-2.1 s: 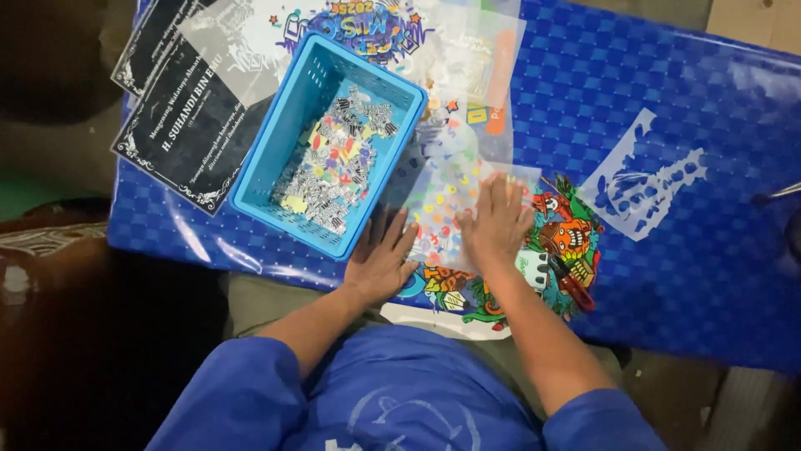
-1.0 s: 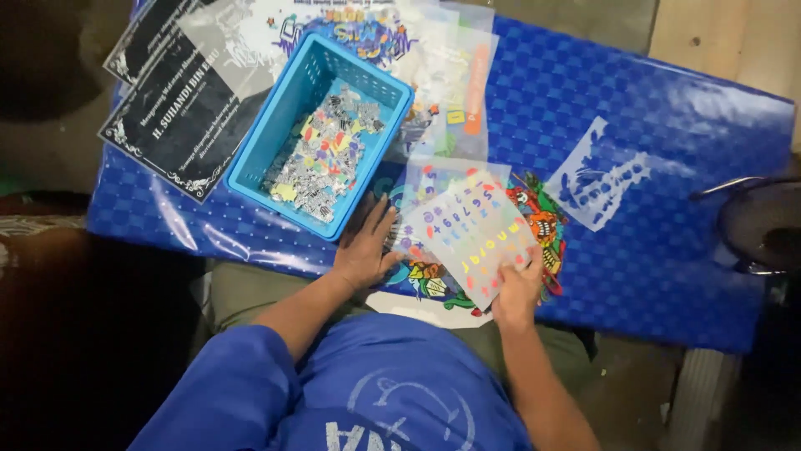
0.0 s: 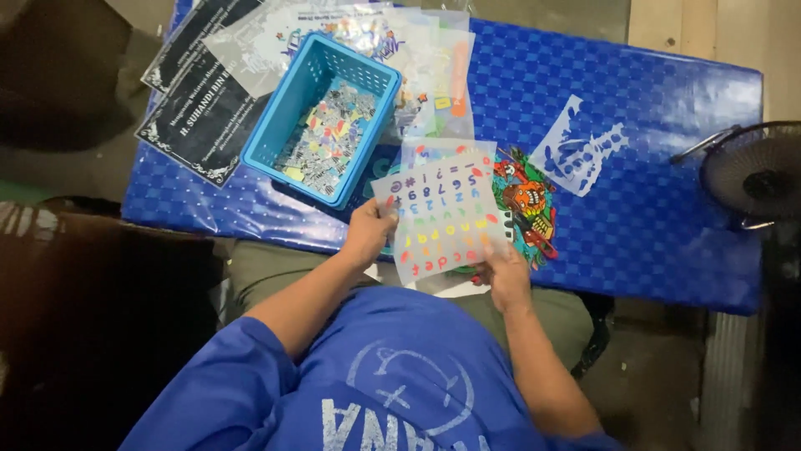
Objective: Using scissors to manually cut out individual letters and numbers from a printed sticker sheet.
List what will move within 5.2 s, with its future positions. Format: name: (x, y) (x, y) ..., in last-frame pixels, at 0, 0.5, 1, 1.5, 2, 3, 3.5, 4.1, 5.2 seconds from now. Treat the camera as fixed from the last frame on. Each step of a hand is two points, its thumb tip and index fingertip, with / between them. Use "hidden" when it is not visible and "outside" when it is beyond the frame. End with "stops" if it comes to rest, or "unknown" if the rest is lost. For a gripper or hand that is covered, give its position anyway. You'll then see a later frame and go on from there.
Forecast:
translucent sticker sheet with colorful letters and numbers: (442, 215) (433, 189) (439, 200) (447, 221) (445, 240) (460, 194) (458, 192) (466, 168) (426, 173)
left hand: (397, 221)/(399, 210) (403, 229)/(400, 215) (407, 229)/(407, 218) (412, 238)/(415, 226) (399, 222)/(404, 207) (423, 235)/(426, 228) (417, 233)/(421, 224) (441, 228)/(438, 224) (417, 225)/(410, 224)
right hand: (485, 246)/(486, 240) (526, 245)/(490, 235) (519, 247)/(490, 237) (499, 246)/(486, 232) (482, 244)/(484, 257) (493, 238)/(489, 242) (487, 243)/(487, 242) (465, 236)/(472, 230) (535, 245)/(538, 250)

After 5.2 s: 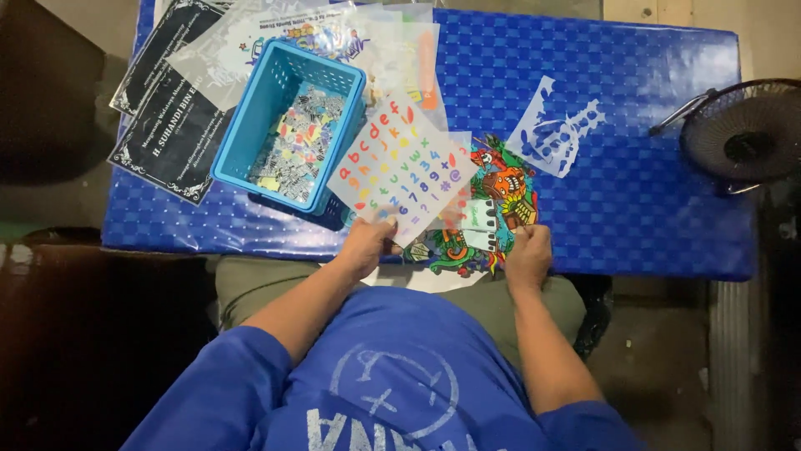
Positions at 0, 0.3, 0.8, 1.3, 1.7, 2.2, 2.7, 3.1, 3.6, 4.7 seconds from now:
translucent sticker sheet with colorful letters and numbers: (402, 169) (400, 169) (407, 110) (450, 129) (442, 141) (452, 145) (466, 153) (471, 157) (451, 141) (418, 178)
small red-handled scissors: (522, 225) (518, 226) (466, 254) (452, 261) (443, 261) (443, 258) (440, 250) (443, 243) (455, 244) (440, 260)
left hand: (397, 222)/(392, 222) (398, 221)/(395, 220) (406, 181)/(404, 175) (421, 206)/(419, 206) (424, 209)/(423, 205) (431, 210)/(430, 207) (432, 216)/(431, 215) (434, 222)/(436, 217) (438, 210)/(438, 208) (426, 210)/(425, 217)
right hand: (521, 231)/(524, 235) (515, 229)/(512, 238) (459, 234)/(447, 237) (456, 244)/(435, 246) (449, 245)/(429, 244) (453, 244)/(431, 248) (446, 240)/(433, 261) (449, 239)/(436, 253) (452, 232)/(450, 248) (448, 248)/(429, 259)

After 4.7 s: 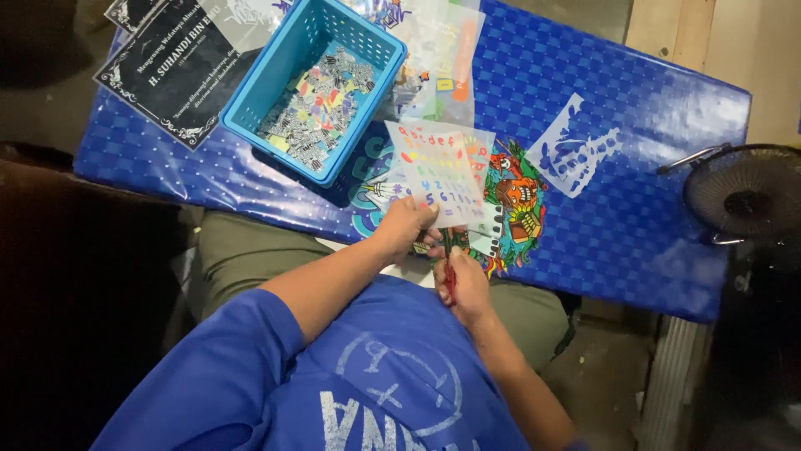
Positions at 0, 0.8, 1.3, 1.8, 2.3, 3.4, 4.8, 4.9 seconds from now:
translucent sticker sheet with colorful letters and numbers: (438, 173) (443, 178) (446, 184) stops
left hand: (441, 208)/(436, 214) (439, 206)/(438, 219) (449, 214)/(440, 227) (452, 215)/(445, 227) stops

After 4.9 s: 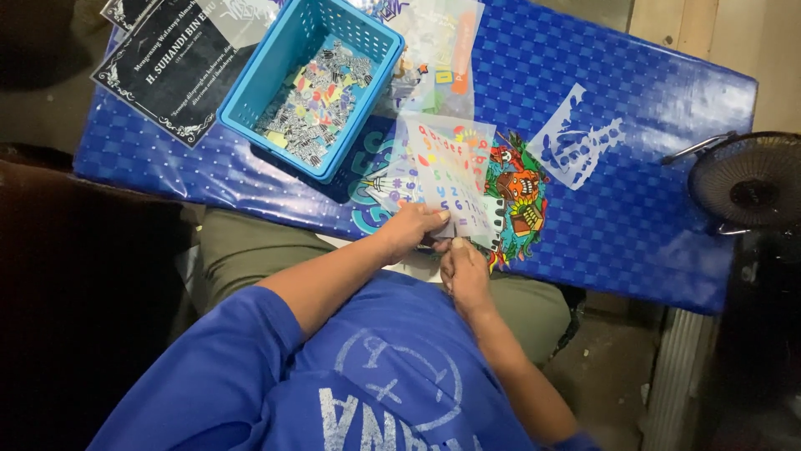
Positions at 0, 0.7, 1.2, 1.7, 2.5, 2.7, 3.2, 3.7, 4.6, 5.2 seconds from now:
translucent sticker sheet with colorful letters and numbers: (451, 180) (448, 178) (456, 183) (452, 181) (462, 193) (451, 189) (439, 175) (457, 188) (470, 213) (471, 212)
left hand: (452, 215)/(448, 227) (449, 217)/(447, 228) (447, 218)/(440, 228) (451, 218)/(441, 228) (444, 213)/(440, 224) (444, 210)/(437, 224) (437, 221)/(439, 218) (438, 223)/(441, 223) (438, 215)/(433, 232) (438, 219)/(429, 234)

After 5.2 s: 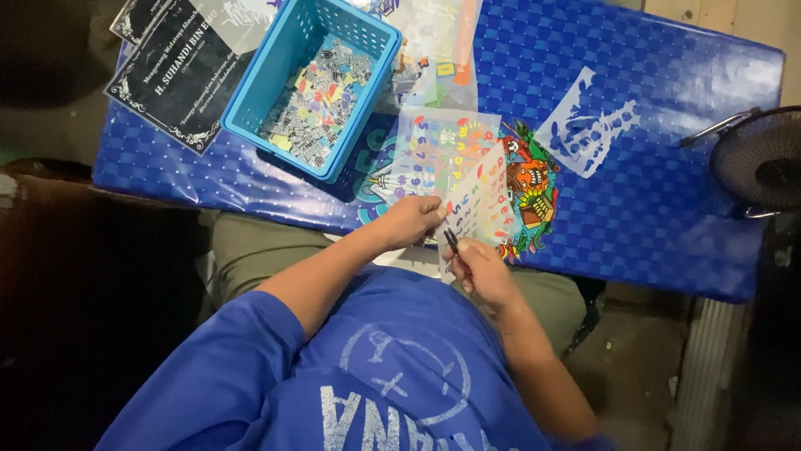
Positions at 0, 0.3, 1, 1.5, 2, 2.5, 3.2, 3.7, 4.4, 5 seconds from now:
translucent sticker sheet with colorful letters and numbers: (477, 204) (473, 200) (487, 209) (490, 212) (492, 215) (495, 216) (493, 218) (497, 215) stops
left hand: (444, 213)/(435, 228) (437, 224)/(433, 221) (438, 203)/(438, 210) (447, 205)/(444, 218) (449, 208)/(446, 221) (445, 211)/(442, 223) (448, 219)/(449, 226) (446, 217)/(445, 225) stops

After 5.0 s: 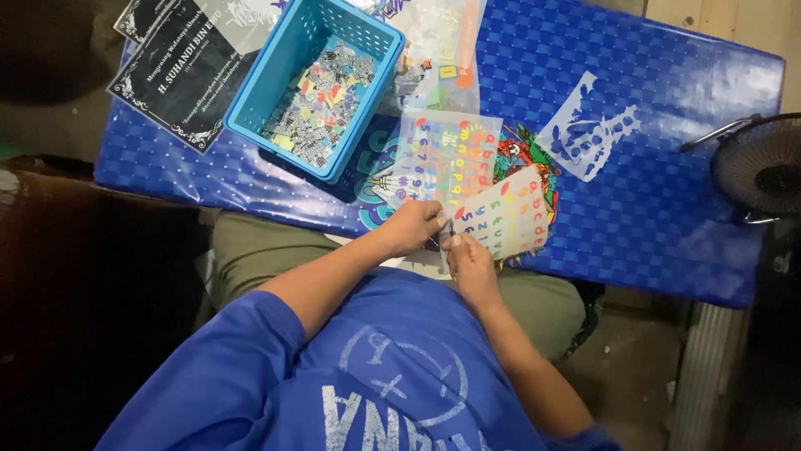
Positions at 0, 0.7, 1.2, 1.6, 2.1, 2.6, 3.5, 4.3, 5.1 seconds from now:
translucent sticker sheet with colorful letters and numbers: (499, 218) (498, 219) (494, 213) (484, 219) (474, 199) (473, 188) stops
left hand: (444, 221)/(441, 229) (449, 224)/(443, 233) (447, 221)/(438, 230) (443, 217)/(437, 223) (439, 212)/(434, 214) (444, 214)/(437, 216) (445, 220)/(440, 221) stops

